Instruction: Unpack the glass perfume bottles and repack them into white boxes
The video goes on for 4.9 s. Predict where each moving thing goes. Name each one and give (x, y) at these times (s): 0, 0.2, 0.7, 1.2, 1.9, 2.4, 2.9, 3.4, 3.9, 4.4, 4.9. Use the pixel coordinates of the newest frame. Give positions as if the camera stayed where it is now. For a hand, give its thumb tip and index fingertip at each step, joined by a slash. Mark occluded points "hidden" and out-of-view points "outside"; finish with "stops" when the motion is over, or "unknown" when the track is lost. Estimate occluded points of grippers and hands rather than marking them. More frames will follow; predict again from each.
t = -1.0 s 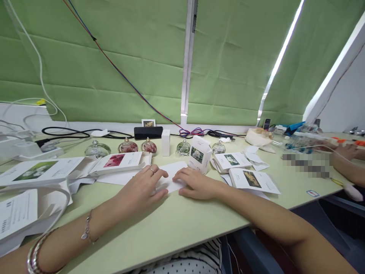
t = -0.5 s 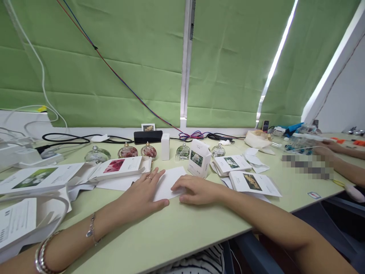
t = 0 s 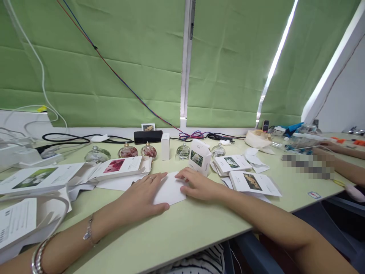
plain white cardboard box insert: (170, 188) (170, 189) (169, 186) (170, 188) (168, 180) (166, 165) (164, 175) (178, 165) (173, 164) (168, 170) (174, 189)
left hand: (166, 203)/(167, 176) (166, 202)/(169, 177) (159, 174)/(161, 164) (166, 188)/(166, 169) (167, 188)/(162, 162) (170, 187)/(159, 157) (175, 200)/(173, 171) (163, 177)/(169, 167) (165, 185)/(166, 164) (169, 184)/(171, 171) (174, 210)/(173, 173)
right hand: (182, 190)/(174, 180) (180, 201)/(173, 176) (180, 203)/(176, 174) (180, 205)/(176, 176) (181, 199)/(178, 168) (181, 189)/(179, 159) (178, 212)/(169, 168) (181, 176)/(185, 166) (177, 185)/(173, 175) (173, 202)/(184, 193) (175, 197)/(173, 187)

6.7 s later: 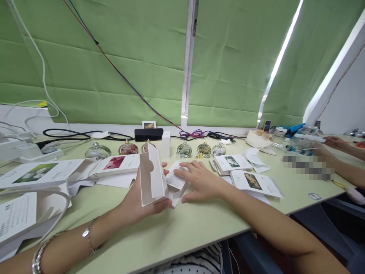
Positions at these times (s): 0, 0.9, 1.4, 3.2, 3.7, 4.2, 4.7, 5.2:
plain white cardboard box insert: (152, 175) (165, 177) (157, 173) hidden hidden (144, 160) (168, 183) (172, 181)
white perfume box with green flower picture: (177, 181) (182, 182) (179, 173) (180, 184) (178, 183) (168, 171) (178, 179) (172, 182)
left hand: (170, 199)/(163, 161) (172, 205)/(169, 171) (171, 200)/(166, 165) unknown
right hand: (182, 203)/(172, 172) (180, 204)/(176, 170) (179, 196)/(178, 161) (178, 209)/(175, 164) (175, 212)/(173, 166) (177, 195)/(177, 160) (189, 176)/(173, 171) (191, 175)/(182, 164)

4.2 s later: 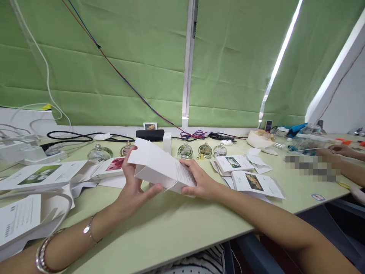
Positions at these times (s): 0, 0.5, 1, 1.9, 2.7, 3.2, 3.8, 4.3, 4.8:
plain white cardboard box insert: (145, 161) (169, 184) (174, 182) (173, 181) hidden hidden hidden hidden hidden
white perfume box with green flower picture: (170, 172) (179, 180) (174, 183) (173, 185) (181, 171) (201, 159) (204, 156) (208, 156) (208, 156)
right hand: (179, 196)/(178, 161) (190, 177)/(174, 172) (193, 176)/(183, 165) (188, 173)/(188, 170) (190, 167)/(192, 156) (205, 155)/(209, 150) (208, 152)/(206, 143) (183, 168)/(181, 158) (182, 161)/(182, 147)

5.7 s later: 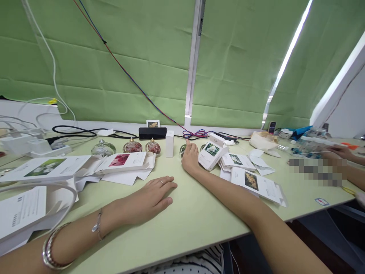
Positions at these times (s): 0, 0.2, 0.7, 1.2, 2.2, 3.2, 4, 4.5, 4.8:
round green glass perfume bottle: (185, 151) (187, 152) (169, 164) (169, 174) stops
left hand: (173, 199)/(177, 186) (172, 198)/(177, 187) (169, 181)/(164, 155) (165, 179)/(166, 162) (166, 181)/(168, 163) (166, 181)/(168, 166) stops
right hand: (188, 156)/(186, 141) (189, 156)/(187, 139) (169, 169)/(167, 152) (178, 157)/(173, 151) (168, 159)/(166, 158) (168, 163)/(164, 162) (168, 165)/(167, 166) stops

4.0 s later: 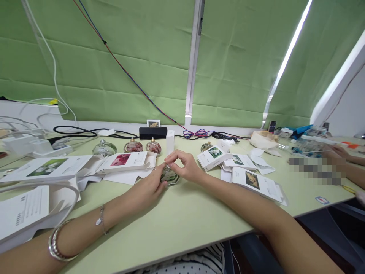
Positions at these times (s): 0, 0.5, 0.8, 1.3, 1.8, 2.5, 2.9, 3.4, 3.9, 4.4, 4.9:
small clear perfume cap: (168, 163) (168, 163) (168, 163) (168, 162) (168, 162) (169, 161) (171, 156) (172, 156) (168, 161) stops
left hand: (167, 180)/(169, 164) (168, 181)/(169, 166) (167, 180)/(169, 166) (167, 181)/(169, 164) (167, 179)/(168, 157) (167, 179)/(167, 157) (166, 179)/(164, 156) (167, 179)/(167, 156) (167, 179)/(163, 155) stops
right hand: (169, 164)/(168, 165) (168, 164)/(169, 164) (168, 164)/(169, 165) (168, 165)/(169, 164) (169, 164)/(170, 164) (169, 164)/(169, 162) (176, 157)/(171, 153) (176, 156)/(170, 154) (169, 164)/(166, 162) stops

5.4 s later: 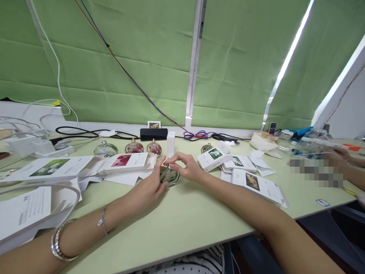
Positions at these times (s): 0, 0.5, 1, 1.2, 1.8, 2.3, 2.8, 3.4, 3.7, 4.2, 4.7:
white perfume box with green flower picture: (213, 158) (213, 158) (213, 158) (213, 158) (213, 158) (213, 158) (213, 158) (213, 158) (213, 158) (213, 158) (202, 154)
small clear perfume cap: (167, 163) (168, 163) (172, 159) (174, 161) (174, 146) (177, 148) (170, 161) stops
left hand: (168, 180)/(164, 156) (168, 180)/(165, 155) (167, 180)/(165, 157) (167, 179)/(165, 156) (168, 180)/(165, 157) (168, 180)/(165, 157) (167, 180)/(163, 156) (166, 179)/(162, 155) (166, 178)/(163, 155) (166, 182)/(168, 166) (169, 183)/(168, 165)
right hand: (169, 165)/(169, 166) (170, 166)/(165, 162) (177, 164)/(170, 155) (175, 166)/(171, 161) (173, 148)/(175, 141) (175, 149)/(178, 142) (171, 162)/(169, 159) (165, 181)/(164, 156) (166, 181)/(163, 158) (215, 138)/(215, 127) (208, 147)/(205, 136)

